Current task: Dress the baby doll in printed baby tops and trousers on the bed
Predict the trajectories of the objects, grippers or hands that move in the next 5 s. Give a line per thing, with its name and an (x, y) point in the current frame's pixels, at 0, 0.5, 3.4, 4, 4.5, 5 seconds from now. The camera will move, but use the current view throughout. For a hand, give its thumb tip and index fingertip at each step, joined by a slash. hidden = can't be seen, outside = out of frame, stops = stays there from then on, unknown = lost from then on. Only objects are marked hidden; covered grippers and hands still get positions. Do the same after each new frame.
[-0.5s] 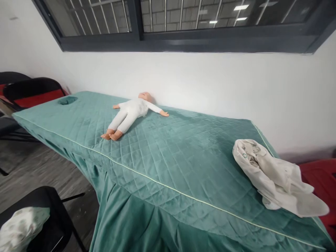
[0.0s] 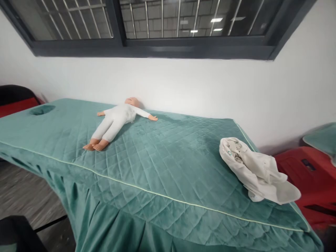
white printed baby top: (257, 174) (257, 174) (192, 166) (193, 165) (184, 141) (185, 137)
white printed baby trousers: (236, 146) (236, 146) (253, 170) (262, 178) stops
left hand: (147, 173)/(147, 164) (191, 166)/(192, 167) (177, 151)/(177, 149) (179, 141)/(179, 139) (191, 112)/(192, 111) (166, 116)/(173, 114)

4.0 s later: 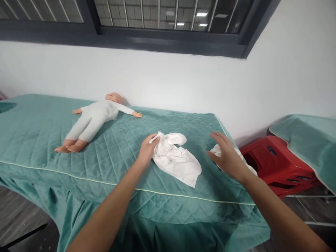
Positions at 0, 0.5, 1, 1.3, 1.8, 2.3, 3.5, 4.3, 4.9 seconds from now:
white printed baby top: (176, 159) (164, 137) (165, 133) (161, 139) (166, 128) (172, 154) (166, 149) (166, 142) (166, 143)
left hand: (161, 137)/(161, 135) (164, 108)/(167, 107) (142, 113)/(149, 110) (139, 110)/(147, 108) (132, 111)/(136, 107) (137, 123)/(134, 120) (156, 131)/(153, 129) (157, 124)/(153, 123) (157, 124)/(152, 123)
right hand: (208, 150)/(208, 134) (164, 113)/(168, 112) (184, 119)/(178, 117) (176, 120)/(179, 118) (203, 115)/(195, 116) (209, 125)/(204, 123) (173, 134)/(180, 128) (172, 129)/(178, 125) (172, 129)/(179, 124)

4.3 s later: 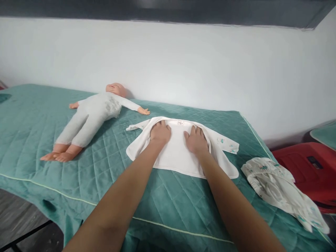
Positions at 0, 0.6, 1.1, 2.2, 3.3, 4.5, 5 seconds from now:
left hand: (168, 125)/(163, 123) (167, 125)/(162, 122) (173, 129)/(171, 127) (173, 149)/(172, 140) (132, 126)/(131, 121) (133, 137)/(132, 132) (133, 135)/(131, 132)
right hand: (187, 131)/(194, 126) (187, 131)/(195, 125) (188, 132)/(191, 128) (174, 138)/(174, 129) (161, 126)/(162, 118) (160, 131)/(166, 117) unknown

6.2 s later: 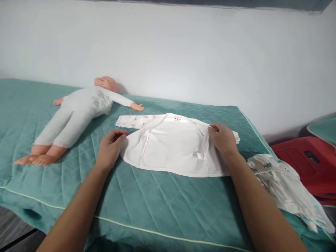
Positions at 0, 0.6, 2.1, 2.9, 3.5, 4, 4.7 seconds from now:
baby doll with white cloth body: (86, 104) (86, 104) (86, 104) (86, 104) (86, 104) (104, 102) (185, 129)
white printed baby top: (174, 146) (174, 145) (174, 146) (170, 145) (154, 142) stops
left hand: (126, 135)/(127, 133) (127, 134)/(128, 133) (127, 135)/(128, 134) (124, 134)/(126, 132) (53, 110)/(56, 108) (73, 97)/(92, 106) (174, 133)/(174, 131)
right hand: (210, 128)/(208, 128) (178, 140)/(178, 129) (142, 143)/(150, 129) (178, 145)/(188, 135) (111, 85)/(124, 81) (100, 75)/(119, 75) (190, 102)/(201, 99)

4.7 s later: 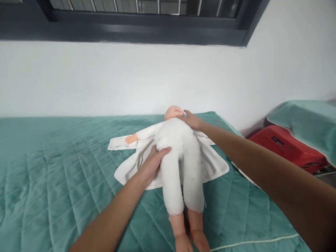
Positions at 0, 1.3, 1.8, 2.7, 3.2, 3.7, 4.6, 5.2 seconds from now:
baby doll with white cloth body: (177, 140) (180, 142) (182, 140) (180, 141) (177, 139) (168, 141) (163, 143) (163, 143)
white printed baby top: (152, 162) (150, 162) (149, 162) (153, 160) (151, 160) (192, 160) (156, 146) (155, 145)
left hand: (170, 146)/(168, 144) (135, 138)/(136, 136) (136, 133)/(135, 135) (142, 136)/(142, 141) (158, 130)/(154, 136) (159, 120)/(158, 124) (141, 171)/(145, 157) (144, 167)/(148, 164)
right hand: (176, 116)/(185, 111) (142, 138)/(150, 135) (145, 138)/(153, 135) (196, 125)/(196, 125) (194, 127)/(193, 126) (182, 133)/(179, 126) (179, 136)/(176, 128) (180, 133)/(179, 126)

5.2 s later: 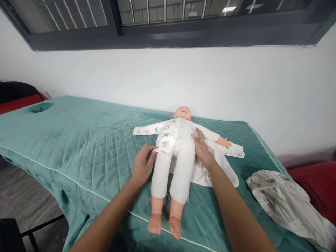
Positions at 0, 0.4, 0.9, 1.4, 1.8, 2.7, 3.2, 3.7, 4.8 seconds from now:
white printed baby top: (169, 139) (169, 142) (171, 148) (171, 148) (206, 163) (221, 156) (215, 157) (198, 143) (179, 141)
left hand: (155, 152)/(158, 151) (159, 164)/(163, 160) (194, 128)/(194, 122) (215, 141)/(217, 144) (211, 134)/(218, 133) (206, 142)/(208, 142) (206, 142)/(206, 141) unknown
right hand: (193, 133)/(196, 127) (193, 133)/(196, 128) (194, 135)/(194, 129) (193, 142)/(187, 137) (214, 143)/(213, 148) (246, 129)/(225, 138) (229, 128)/(209, 130) (199, 144)/(197, 125) (193, 142)/(191, 134)

